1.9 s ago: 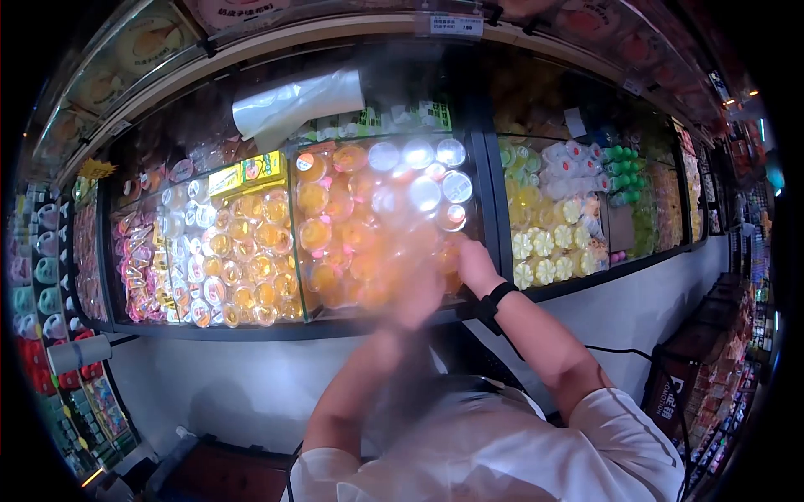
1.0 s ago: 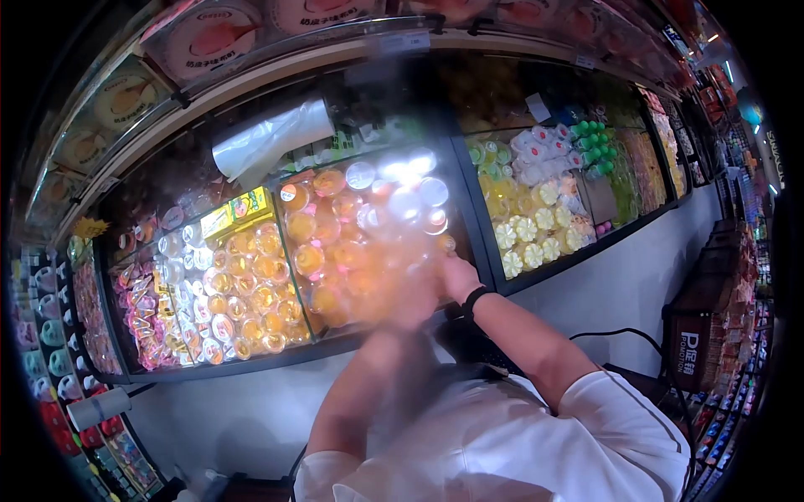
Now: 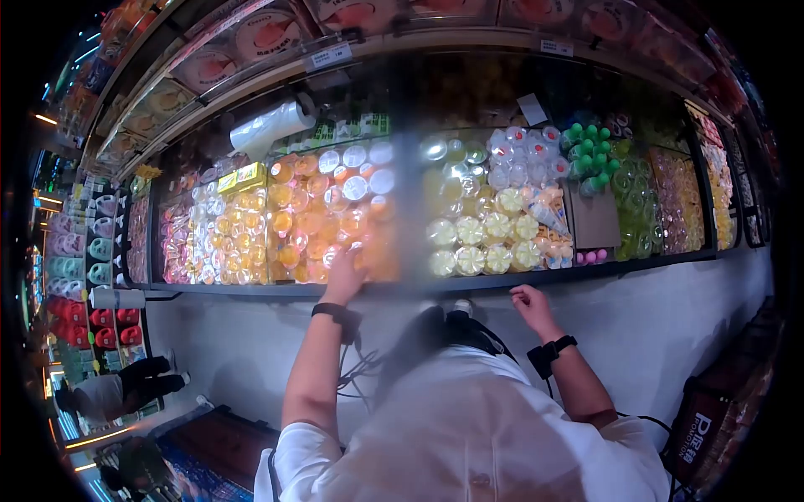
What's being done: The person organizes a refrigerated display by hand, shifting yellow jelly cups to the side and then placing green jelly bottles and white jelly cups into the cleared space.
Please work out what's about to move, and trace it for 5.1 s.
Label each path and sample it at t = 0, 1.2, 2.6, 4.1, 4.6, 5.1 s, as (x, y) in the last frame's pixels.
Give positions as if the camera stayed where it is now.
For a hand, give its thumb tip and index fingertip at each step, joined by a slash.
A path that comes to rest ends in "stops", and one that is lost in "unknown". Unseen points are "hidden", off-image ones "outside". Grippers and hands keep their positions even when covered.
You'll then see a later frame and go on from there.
left hand: (364, 270)/(358, 245) (464, 250)/(458, 222) (507, 239)/(509, 217) (493, 243)/(488, 216) (484, 209)/(469, 194) (468, 212)/(456, 207)
right hand: (513, 299)/(510, 293) (524, 250)/(518, 234) (509, 211)/(503, 190) (485, 212)/(479, 192) (493, 222)/(483, 206) (501, 212)/(491, 197)

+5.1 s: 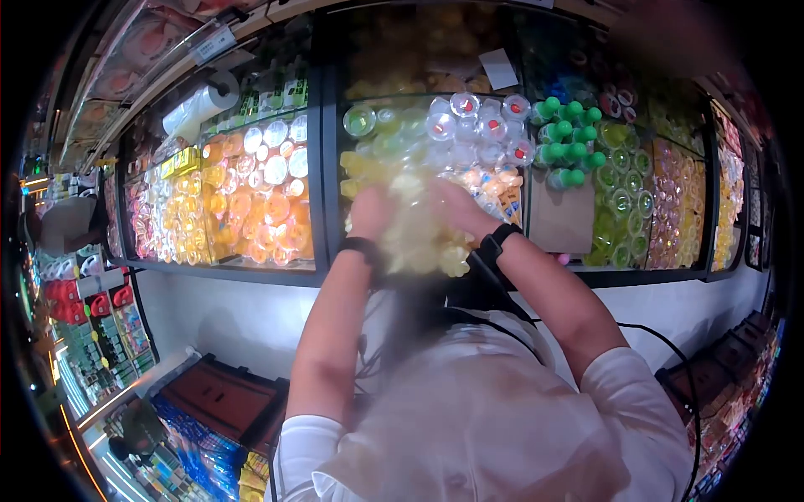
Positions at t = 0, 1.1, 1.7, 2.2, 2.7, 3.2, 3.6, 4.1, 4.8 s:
yellow jelly cup: (356, 164) (362, 166) (367, 155) (370, 145) (356, 162) (356, 162) (356, 162) (356, 162) (362, 152)
left hand: (395, 198)/(385, 190) (355, 165)/(356, 142) (354, 152)/(351, 134) (379, 136)/(368, 118) (415, 139)/(408, 132) (412, 150)/(408, 146) (366, 170)/(360, 146) (344, 206)/(349, 182) (362, 165)/(358, 150)
right hand: (429, 207)/(421, 185) (464, 237)/(458, 205) (370, 168)/(363, 161) (406, 150)/(403, 137) (413, 120)/(403, 115) (418, 117)/(407, 116) (407, 135)/(402, 131) (424, 149)/(418, 141) (418, 149)/(418, 148)

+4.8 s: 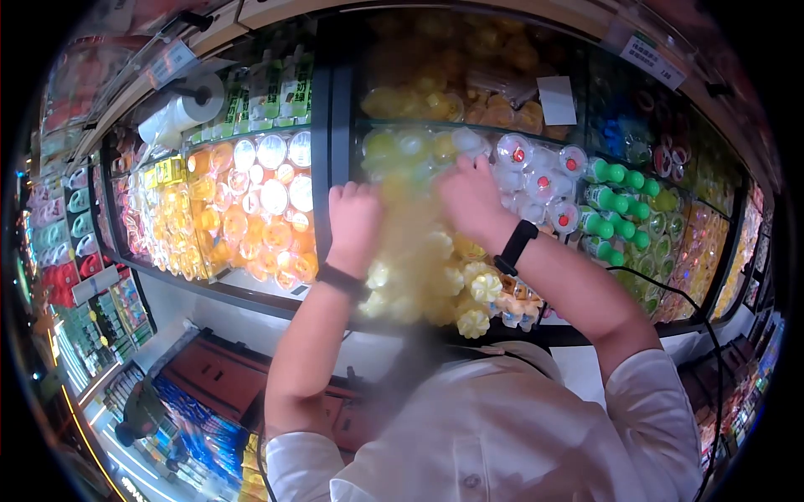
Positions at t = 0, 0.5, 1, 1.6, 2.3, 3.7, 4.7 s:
left hand: (380, 206)/(375, 187) (396, 186)/(387, 153) (359, 140)/(363, 135) (384, 170)/(377, 151) (371, 190)/(368, 164) (424, 216)/(428, 210) (379, 230)/(380, 225)
right hand: (451, 198)/(450, 194) (447, 197)/(448, 197) (438, 190)/(436, 187) (426, 197)/(424, 191) (417, 181)/(414, 180) (447, 201)/(448, 190) (472, 212)/(470, 197)

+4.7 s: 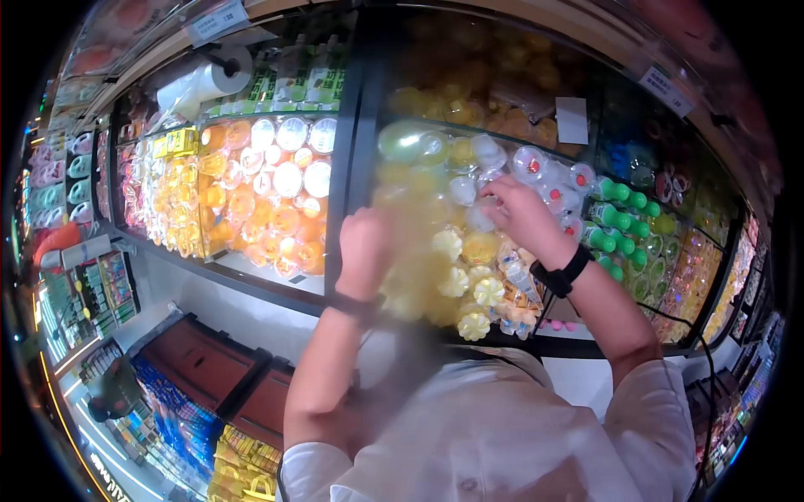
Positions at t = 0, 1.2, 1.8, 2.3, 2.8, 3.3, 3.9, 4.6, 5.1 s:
left hand: (394, 222)/(395, 217) (374, 236)/(371, 212) (372, 245)/(371, 223) (387, 243)/(389, 229) (380, 253)/(382, 229) (473, 216)/(476, 195) (472, 220)/(484, 201) (472, 218)/(476, 193) (482, 192)/(485, 164)
right hand: (487, 214)/(486, 200) (387, 238)/(384, 216) (472, 231)/(470, 202) (457, 188)/(454, 177) (535, 225)/(530, 210) (523, 241)/(519, 228) (523, 237)/(521, 212) (516, 233)/(519, 213) (516, 233)/(520, 212)

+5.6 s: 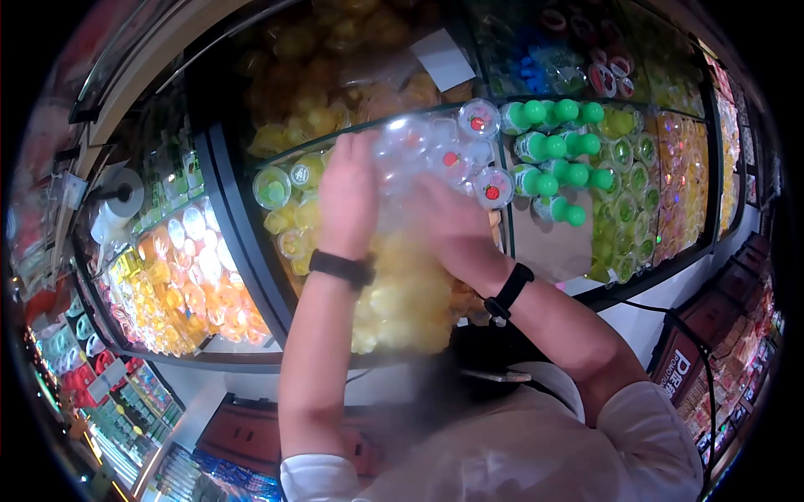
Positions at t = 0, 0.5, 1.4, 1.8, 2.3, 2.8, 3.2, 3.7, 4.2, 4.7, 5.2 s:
left hand: (378, 165)/(374, 139) (384, 226)/(380, 189) (451, 325)/(445, 285) (460, 337)/(448, 291) (390, 200)/(367, 174) (373, 234)/(360, 217) (374, 225)/(365, 209) (358, 219)/(358, 218) (373, 229)/(360, 208) (446, 214)/(458, 195) (405, 244)/(407, 225)
right hand: (424, 220)/(411, 200) (422, 233)/(413, 211) (486, 317)/(462, 298) (438, 300)/(430, 292) (443, 263)/(441, 254) (392, 229)/(380, 217) (389, 229)/(375, 211) (378, 228)/(369, 217) (401, 252)/(397, 240) (484, 261)/(481, 250) (476, 279)/(481, 254)

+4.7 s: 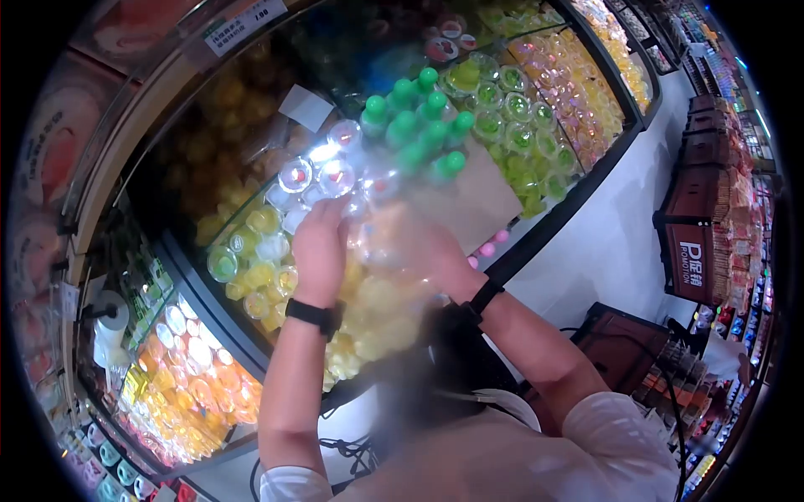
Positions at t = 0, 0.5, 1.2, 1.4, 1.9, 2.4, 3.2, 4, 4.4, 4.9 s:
round yellow jelly cup: (337, 273) (342, 272) (342, 272) (342, 272) (354, 274) (347, 269) hidden hidden hidden hidden
left hand: (347, 218)/(347, 198) (325, 256)/(320, 240) (377, 324)/(369, 301) (418, 355)/(396, 324) (377, 312)/(342, 281) (360, 286)/(326, 260) (367, 293)/(334, 264) (360, 273)/(335, 253) (381, 275)/(361, 252) (407, 296)/(389, 271)
right hand: (405, 243)/(399, 236) (410, 263)/(400, 240) (430, 266)/(435, 255) (429, 283)/(429, 270) (371, 288)/(358, 269) (356, 269)/(346, 249) (366, 278)/(354, 257) (448, 235)/(439, 241) (447, 217)/(434, 211) (446, 271)/(420, 238)

